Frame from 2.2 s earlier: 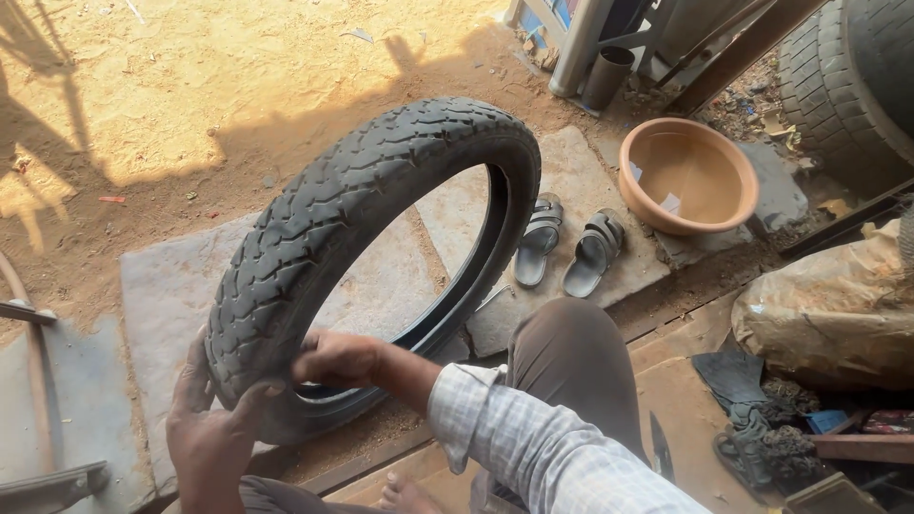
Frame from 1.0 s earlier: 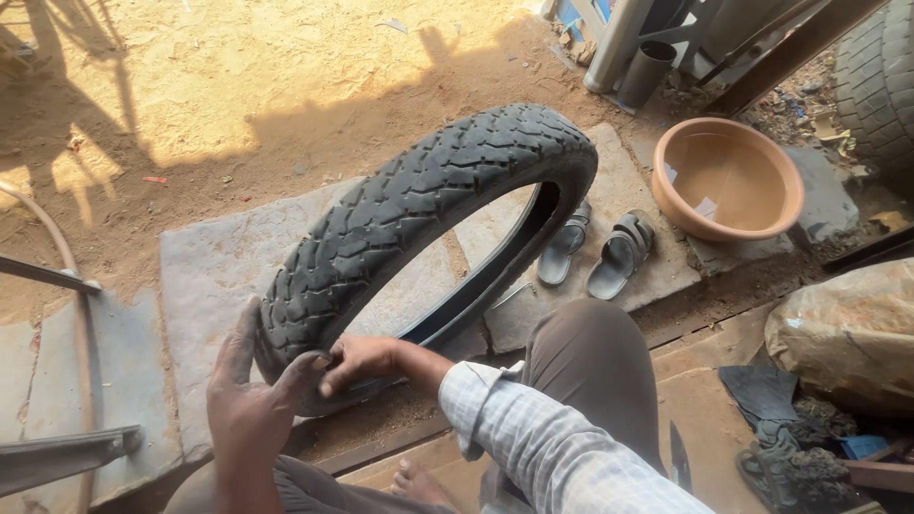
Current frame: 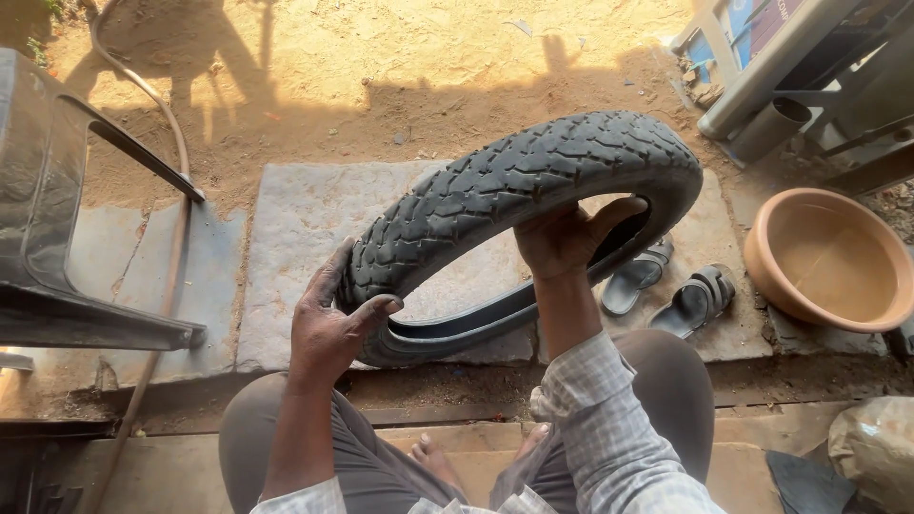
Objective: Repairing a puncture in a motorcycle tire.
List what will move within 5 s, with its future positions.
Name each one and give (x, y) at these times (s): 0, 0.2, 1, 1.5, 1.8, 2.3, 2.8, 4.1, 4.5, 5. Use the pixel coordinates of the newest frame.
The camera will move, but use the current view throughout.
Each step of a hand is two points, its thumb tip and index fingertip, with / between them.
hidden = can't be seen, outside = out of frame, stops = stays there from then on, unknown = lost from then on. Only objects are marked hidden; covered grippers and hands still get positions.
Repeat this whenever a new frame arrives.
black motorcycle tire: (520, 236) (521, 235) (508, 235) (529, 231) (524, 227) (520, 228) (515, 226) (514, 227) (519, 228) (503, 227)
left hand: (401, 301)/(352, 242) (402, 299)/(352, 243) (405, 332)/(340, 275) (419, 310)/(366, 250) (402, 314)/(355, 253) (399, 319)/(354, 258) (391, 316)/(344, 262) (404, 298)/(342, 235) (387, 294)/(344, 242) (381, 286)/(335, 242)
right hand: (633, 209)/(569, 166) (502, 231)/(435, 221) (584, 185)/(562, 161) (402, 343)/(384, 317) (392, 371)/(376, 348) (558, 213)/(506, 193) (389, 331)/(366, 304) (378, 361)/(372, 334) (402, 301)/(375, 291) (466, 249)/(412, 234)

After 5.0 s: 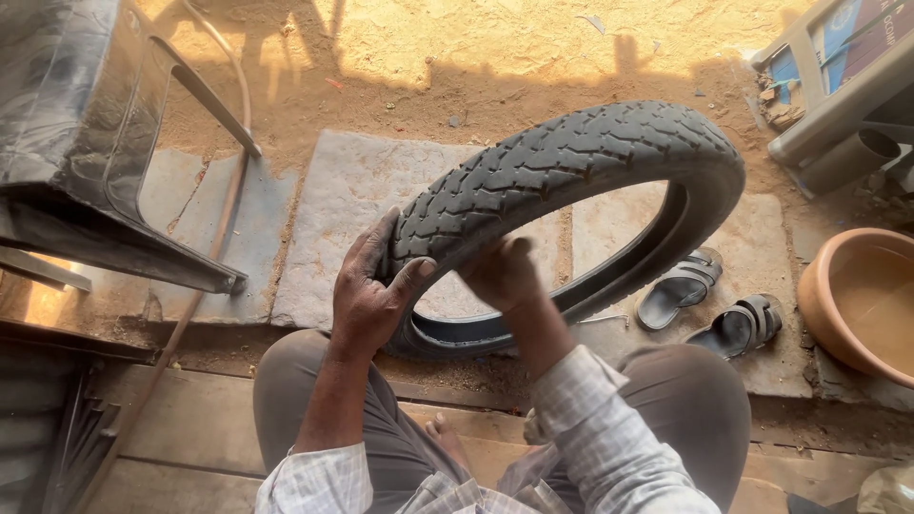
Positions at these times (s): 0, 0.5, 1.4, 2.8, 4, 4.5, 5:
black motorcycle tire: (563, 227) (543, 231) (553, 238) (564, 227) (585, 209) (575, 213) (576, 219)
left hand: (432, 264)/(393, 213) (427, 321)/(362, 235) (449, 289)/(405, 217) (492, 244)/(424, 156) (516, 275)/(444, 196) (475, 250)/(428, 203) (473, 246)/(427, 200)
right hand: (520, 243)/(468, 218) (497, 262)/(472, 214) (403, 320)/(392, 323) (804, 299)/(764, 275) (538, 232)/(475, 205) (427, 336)/(405, 290) (598, 224)/(529, 175)

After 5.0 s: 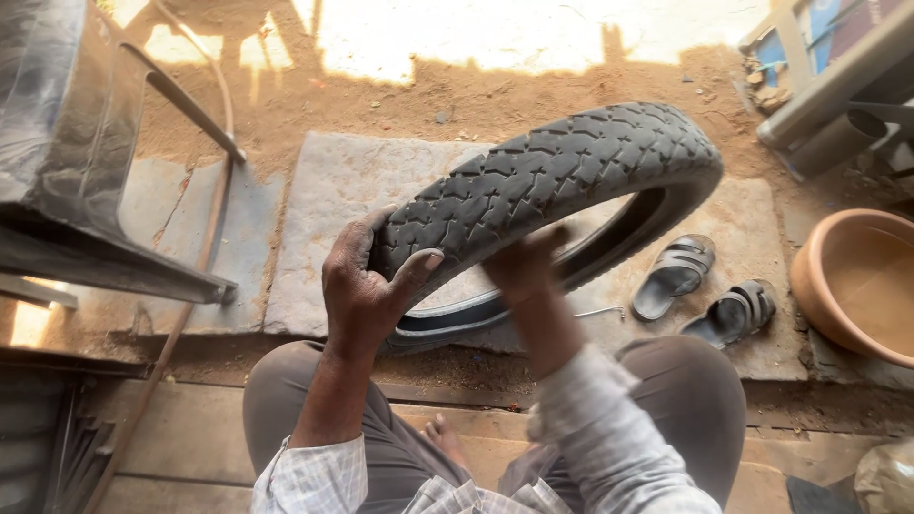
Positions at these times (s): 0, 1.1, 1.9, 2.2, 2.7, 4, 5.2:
black motorcycle tire: (546, 223) (549, 233) (552, 229) (553, 233) (545, 222) (573, 229) (569, 225)
left hand: (439, 257)/(391, 212) (466, 262)/(396, 206) (469, 263)/(398, 204) (474, 263)/(401, 206) (458, 256)/(391, 202) (459, 281)/(409, 225) (442, 274)/(394, 225)
right hand: (569, 225)/(498, 178) (477, 245)/(420, 232) (459, 282)/(415, 254) (654, 219)/(577, 169) (392, 352)/(381, 340) (421, 360)/(423, 338) (410, 319)/(396, 300)

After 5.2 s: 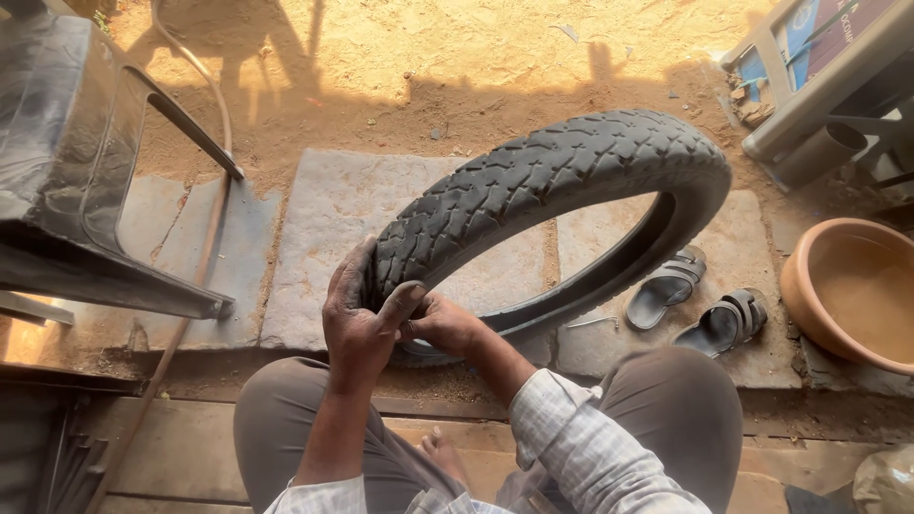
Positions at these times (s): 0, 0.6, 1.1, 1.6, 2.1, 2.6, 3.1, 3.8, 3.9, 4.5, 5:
black motorcycle tire: (548, 234) (524, 253) (536, 250) (538, 241) (544, 241) (535, 239) (535, 241) (549, 245) (550, 247) (552, 246) (544, 243)
left hand: (421, 287)/(374, 240) (422, 308)/(357, 254) (441, 287)/(379, 236) (436, 286)/(377, 234) (447, 284)/(385, 231) (445, 285)/(379, 223) (449, 285)/(384, 220) (451, 278)/(394, 218) (452, 279)/(395, 219) (454, 279)/(395, 220) (444, 274)/(387, 219)
right hand: (396, 333)/(383, 314) (619, 193)/(602, 168) (403, 361)/(390, 345) (424, 328)/(390, 307) (557, 221)/(502, 204) (423, 296)/(410, 268) (584, 214)/(535, 187) (428, 333)/(405, 318) (492, 282)/(447, 251) (411, 351)/(394, 333) (430, 326)/(393, 300)

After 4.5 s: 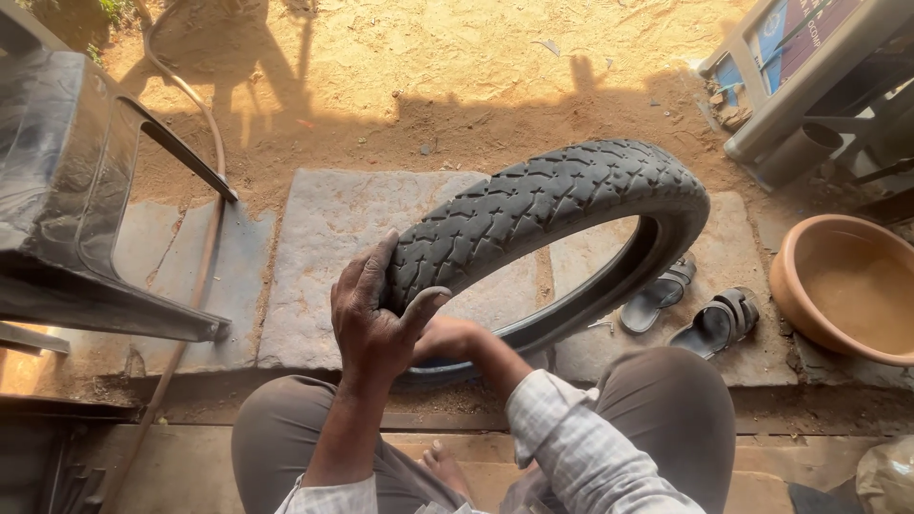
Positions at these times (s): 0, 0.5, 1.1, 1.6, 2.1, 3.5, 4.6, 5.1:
black motorcycle tire: (544, 261) (536, 258) (536, 258) (506, 252) (533, 258) (539, 258) (533, 256) (521, 267)
left hand: (448, 296)/(389, 239) (438, 292)/(381, 238) (445, 288)/(385, 235) (421, 293)/(353, 237) (452, 282)/(394, 229) (458, 281)/(403, 229) (446, 278)/(393, 234) (438, 303)/(370, 246)
right hand: (407, 368)/(390, 351) (426, 343)/(388, 318) (449, 292)/(415, 267) (450, 293)/(426, 263) (585, 231)/(520, 201) (406, 353)/(391, 334) (415, 330)/(391, 306) (576, 217)/(560, 186)

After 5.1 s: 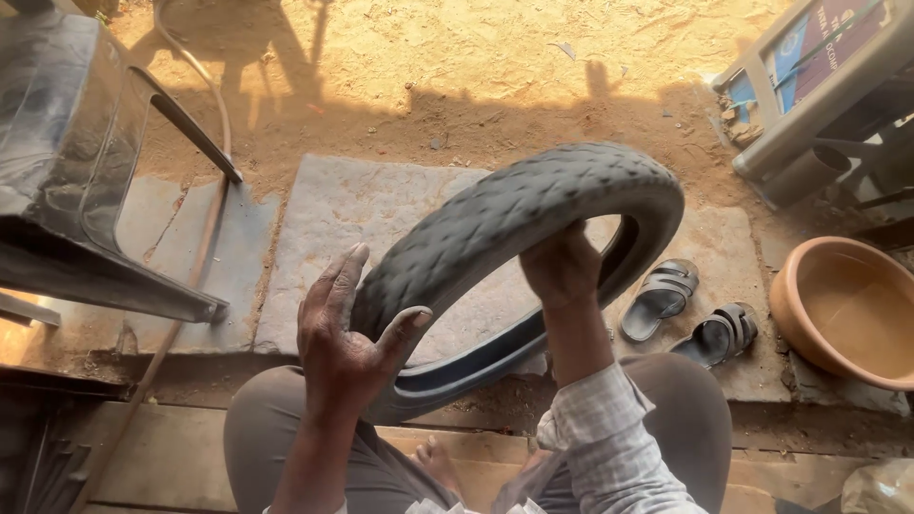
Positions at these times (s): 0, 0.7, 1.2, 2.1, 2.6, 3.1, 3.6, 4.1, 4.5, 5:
black motorcycle tire: (514, 277) (537, 266) (521, 266) (524, 269) (529, 275) (535, 272) (538, 274) (541, 274) (534, 272) (532, 272)
left hand: (428, 313)/(358, 250) (441, 297)/(383, 243) (417, 299)/(363, 248) (425, 300)/(373, 251) (430, 307)/(376, 254) (442, 300)/(384, 248) (443, 304)/(386, 248) (442, 303)/(385, 249) (439, 296)/(384, 247) (432, 299)/(380, 248)
right hand: (573, 227)/(557, 195) (397, 383)/(376, 367) (525, 267)/(460, 241) (381, 410)/(364, 387) (569, 246)/(483, 220) (405, 370)/(376, 351) (396, 381)/(375, 357) (428, 345)/(393, 312) (407, 352)/(382, 329) (401, 355)/(378, 328)

